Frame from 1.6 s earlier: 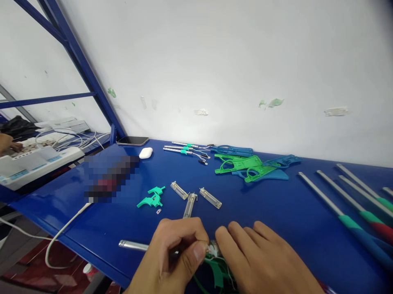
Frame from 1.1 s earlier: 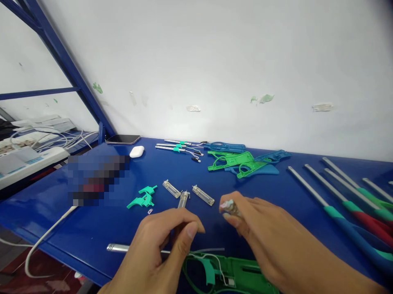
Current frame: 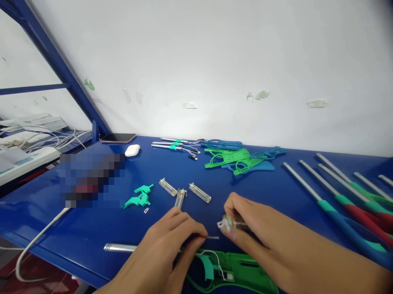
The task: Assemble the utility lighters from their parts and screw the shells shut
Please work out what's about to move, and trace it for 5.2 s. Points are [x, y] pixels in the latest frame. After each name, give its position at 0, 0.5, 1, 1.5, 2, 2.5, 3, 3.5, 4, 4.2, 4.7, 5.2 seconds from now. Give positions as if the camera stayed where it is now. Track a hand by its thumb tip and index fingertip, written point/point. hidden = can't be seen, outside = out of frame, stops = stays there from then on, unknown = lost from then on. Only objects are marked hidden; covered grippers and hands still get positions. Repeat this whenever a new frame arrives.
clear fuel tank: [232, 225] [236, 231] [236, 231] [236, 232] [236, 233] [237, 232] [237, 232] [234, 236] [232, 238] [232, 239] [233, 235] [233, 238]
left hand: [196, 235]/[210, 240] [200, 232]/[211, 242] [199, 231]/[212, 240] [199, 232]/[210, 245] [198, 232]/[211, 245] [199, 231]/[212, 245] [199, 231]/[213, 243] [201, 234]/[212, 247] [202, 235]/[214, 248] [201, 237]/[213, 251] [198, 236]/[211, 247] [197, 235]/[212, 245]
right hand: [229, 230]/[225, 225] [226, 233]/[228, 250] [229, 235]/[223, 243] [226, 236]/[222, 243] [227, 240]/[222, 243] [231, 242]/[219, 242] [232, 243]/[218, 242] [229, 246]/[218, 245] [226, 250]/[217, 246] [226, 250]/[216, 247] [226, 243]/[218, 238] [221, 248]/[213, 231]

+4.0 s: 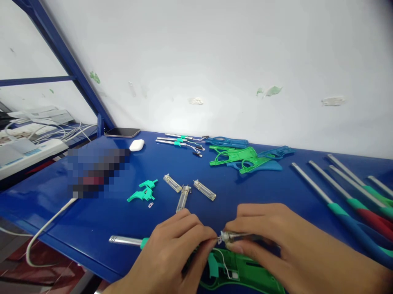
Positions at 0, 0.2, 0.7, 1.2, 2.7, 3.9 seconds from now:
clear fuel tank: [238, 237] [238, 238] [239, 234] [239, 237] [252, 255] [238, 266]
left hand: [207, 232]/[220, 246] [206, 235]/[218, 249] [203, 233]/[217, 245] [202, 232]/[218, 243] [192, 252]/[210, 249] [192, 251]/[212, 248]
right hand: [232, 249]/[221, 244] [232, 248]/[220, 245] [232, 241]/[222, 236] [226, 246]/[218, 229] [238, 257]/[240, 267] [252, 271]/[254, 278]

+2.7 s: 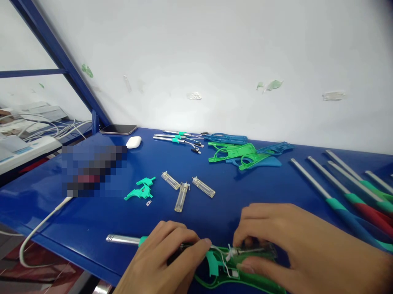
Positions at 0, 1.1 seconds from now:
clear fuel tank: [252, 251] [238, 262]
right hand: [238, 253]/[241, 263] [252, 267]/[254, 274]

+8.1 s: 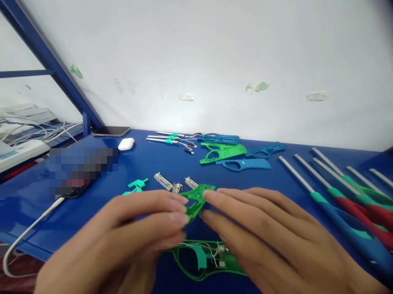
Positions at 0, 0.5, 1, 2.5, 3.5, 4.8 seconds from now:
green lighter body with metal nozzle: [208, 258] [208, 258] [208, 258] [205, 261] [220, 216] [219, 224]
green shell cover: [196, 201] [208, 195] [219, 234] [211, 256] [223, 210] [224, 219]
right hand: [236, 233]/[202, 221] [232, 207]/[219, 191] [244, 247]/[226, 222] [238, 266]/[224, 244] [239, 234]/[234, 209] [228, 232]/[224, 222]

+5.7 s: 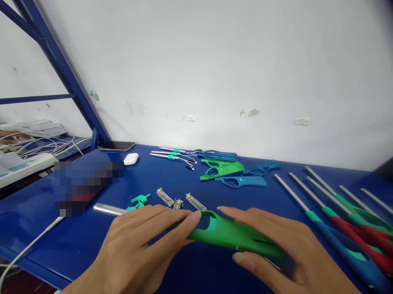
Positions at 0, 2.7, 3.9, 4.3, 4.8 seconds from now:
green lighter body with metal nozzle: [218, 230] [197, 261] [198, 251] [200, 254] [206, 270]
green shell cover: [222, 234] [201, 261] [203, 254] [203, 263] hidden
screwdriver with purple and red handle: [276, 265] [234, 220] [238, 246] [221, 238] [252, 194]
left hand: [183, 230]/[199, 220] [171, 197]/[174, 200] [166, 203]/[175, 212] [171, 214]/[185, 225] [201, 223]/[209, 237]
right hand: [233, 243]/[225, 214] [247, 219]/[245, 203] [230, 260]/[220, 240] [231, 284]/[217, 237] [255, 198]/[252, 206]

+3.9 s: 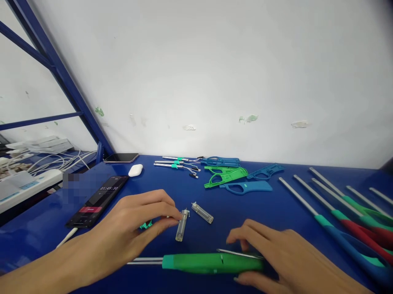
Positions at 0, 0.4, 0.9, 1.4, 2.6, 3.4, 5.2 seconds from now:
green lighter body with metal nozzle: [209, 263] [211, 266] [218, 283] stops
green shell cover: [214, 266] [215, 276] hidden hidden hidden hidden hidden
screwdriver with purple and red handle: [249, 256] [231, 248] [258, 202] [296, 187] [303, 246] [307, 257] [312, 264]
left hand: [175, 215]/[183, 224] [180, 226]/[194, 237] [210, 234]/[219, 248] [215, 236]/[233, 228] [226, 240]/[249, 213] [228, 243]/[251, 218] [229, 245]/[252, 222]
right hand: [242, 271]/[229, 250] outside/[227, 247] [261, 206]/[259, 213] [277, 206]/[259, 204] [256, 234]/[272, 268] [262, 245]/[272, 278] [263, 256]/[273, 289]

